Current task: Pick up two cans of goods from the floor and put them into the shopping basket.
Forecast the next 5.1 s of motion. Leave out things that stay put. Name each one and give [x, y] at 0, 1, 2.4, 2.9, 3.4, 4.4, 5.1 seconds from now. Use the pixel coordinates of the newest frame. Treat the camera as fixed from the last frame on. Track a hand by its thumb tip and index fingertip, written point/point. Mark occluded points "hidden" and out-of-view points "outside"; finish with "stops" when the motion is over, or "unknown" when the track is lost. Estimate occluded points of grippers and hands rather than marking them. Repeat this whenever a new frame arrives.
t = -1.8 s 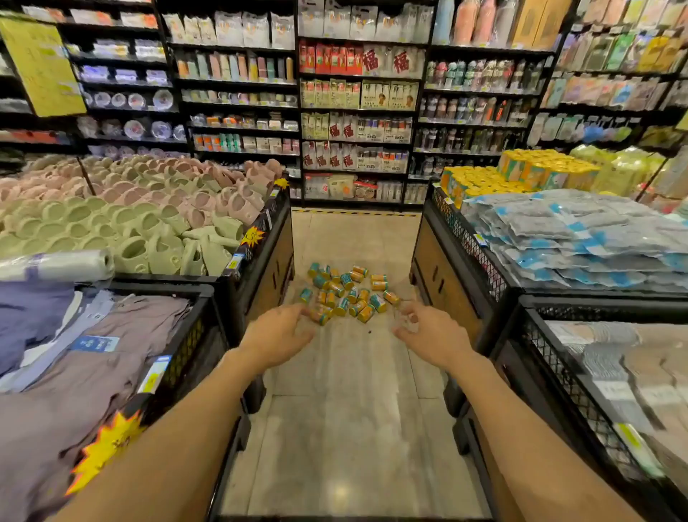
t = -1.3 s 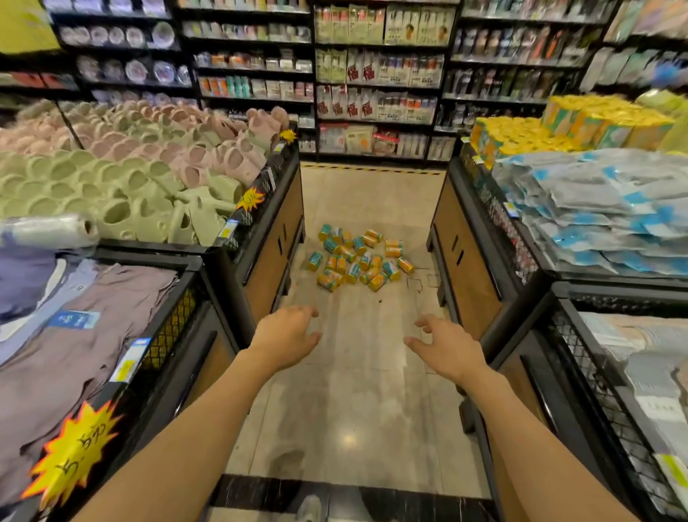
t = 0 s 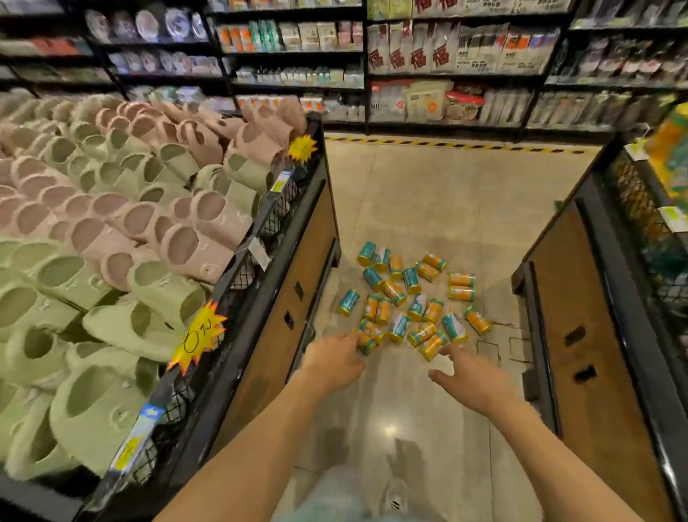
orange can with teal band: [363, 342] [363, 342] [354, 311] [368, 186] [439, 79] outside hidden
orange can with teal band: [372, 330] [372, 330] [372, 307] [409, 187] [505, 94] hidden hidden
left hand: [365, 358]/[354, 345] [365, 315]/[358, 314] [359, 302]/[349, 303] [378, 178]/[365, 177] [464, 71]/[447, 71] unknown
right hand: [429, 368]/[442, 349] [378, 308]/[385, 307] [366, 303]/[370, 306] [398, 178]/[408, 180] [485, 76]/[503, 74] unknown

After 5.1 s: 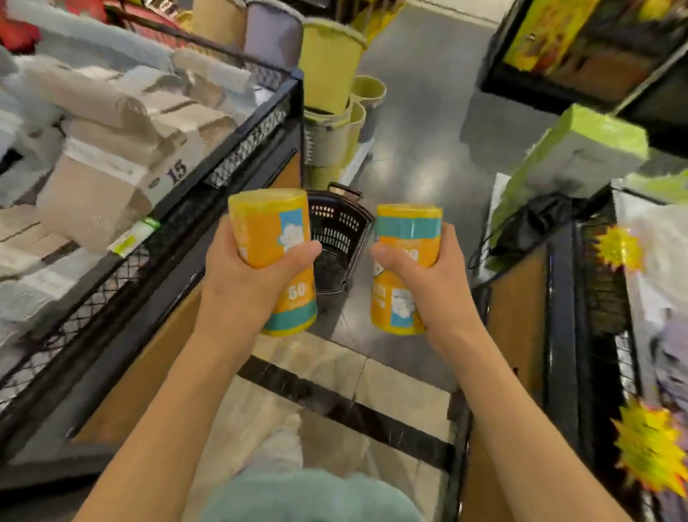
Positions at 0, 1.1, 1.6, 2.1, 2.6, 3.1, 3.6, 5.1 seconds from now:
orange can with teal band: [275, 262] [373, 114] [310, 179] [305, 260] [297, 290] [291, 290] [294, 288] hidden
orange can with teal band: [405, 269] [432, 101] [341, 144] [320, 236] [308, 270] [301, 278] [299, 278] hidden
left hand: [324, 249]/[280, 223] [389, 97]/[361, 102] [310, 163]/[295, 175] [305, 245]/[297, 262] [297, 279]/[288, 294] [291, 282]/[281, 299] [292, 284]/[287, 292] outside
right hand: [373, 246]/[405, 230] [415, 93]/[422, 90] [326, 145]/[329, 139] [310, 240]/[314, 234] [300, 273]/[304, 264] [293, 280]/[297, 273] [297, 277]/[296, 275] outside

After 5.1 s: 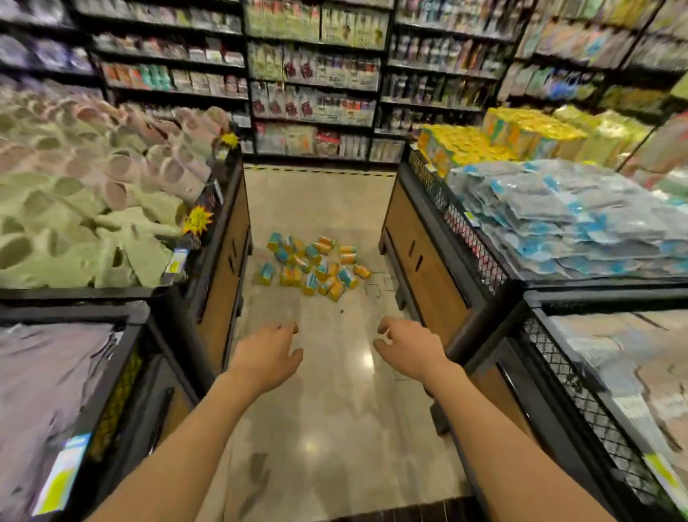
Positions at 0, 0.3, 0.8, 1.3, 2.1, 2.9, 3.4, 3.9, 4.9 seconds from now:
orange can with teal band: [287, 276] [287, 276] [287, 276] [287, 276] [287, 276] [286, 275] [282, 244] [295, 145] [439, 171]
orange can with teal band: [297, 277] [297, 277] [297, 277] [297, 277] [297, 277] [296, 274] [302, 243] [324, 153] [443, 195]
left hand: [303, 345]/[297, 326] [295, 281]/[290, 272] [286, 220]/[280, 218] [284, 192]/[279, 193] [286, 254]/[279, 257] [293, 271]/[287, 274] [287, 241]/[281, 242] [305, 140]/[294, 145] [441, 172]/[452, 165]
right hand: [373, 338]/[380, 328] [353, 278]/[358, 275] [330, 213]/[334, 214] [314, 185]/[320, 188] [294, 251]/[302, 255] [290, 269]/[296, 274] [296, 241]/[302, 242] [319, 150]/[327, 150] [445, 172]/[464, 194]

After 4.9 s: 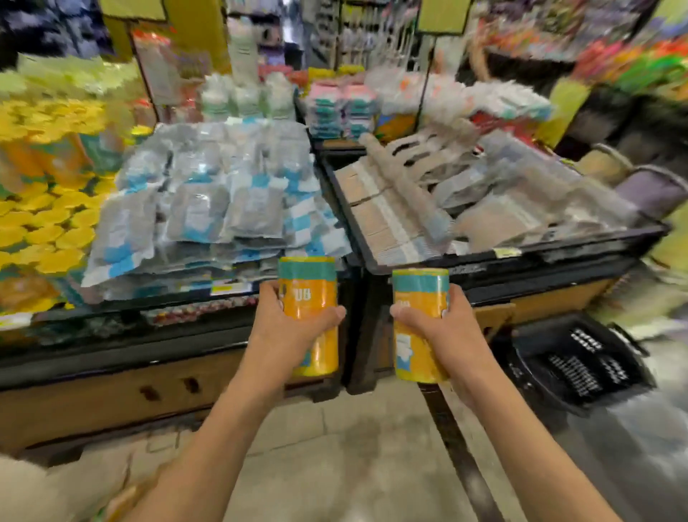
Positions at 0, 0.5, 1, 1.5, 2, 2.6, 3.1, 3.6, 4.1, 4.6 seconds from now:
orange can with teal band: [308, 315] [619, 301] outside outside outside [610, 312] [548, 358] [532, 369] stops
orange can with teal band: [420, 325] outside outside outside outside [631, 309] [569, 358] [551, 368] [546, 373] [533, 374]
left hand: [343, 313]/[303, 287] [665, 307]/[616, 276] outside outside outside/[679, 262] [619, 304]/[579, 306] [554, 356]/[538, 357] [538, 367]/[524, 369] [531, 374]/[521, 366] [530, 373]/[518, 366]
right hand: [386, 307]/[416, 292] outside outside outside outside [622, 303]/[623, 300] [561, 351]/[564, 350] [543, 363]/[549, 361] [538, 367]/[544, 363] [529, 368]/[531, 366]

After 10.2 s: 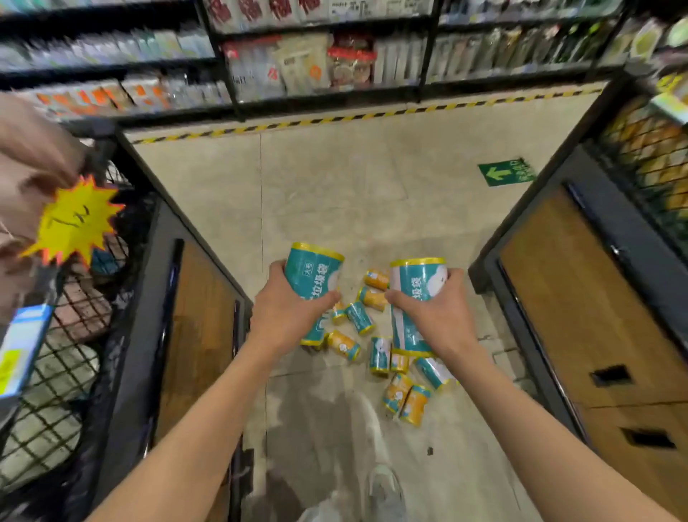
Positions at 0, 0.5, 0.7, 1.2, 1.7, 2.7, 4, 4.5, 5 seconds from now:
teal can with yellow ends: [310, 293] hidden hidden hidden hidden hidden outside outside outside
teal can with yellow ends: [418, 307] hidden hidden hidden hidden hidden outside outside outside

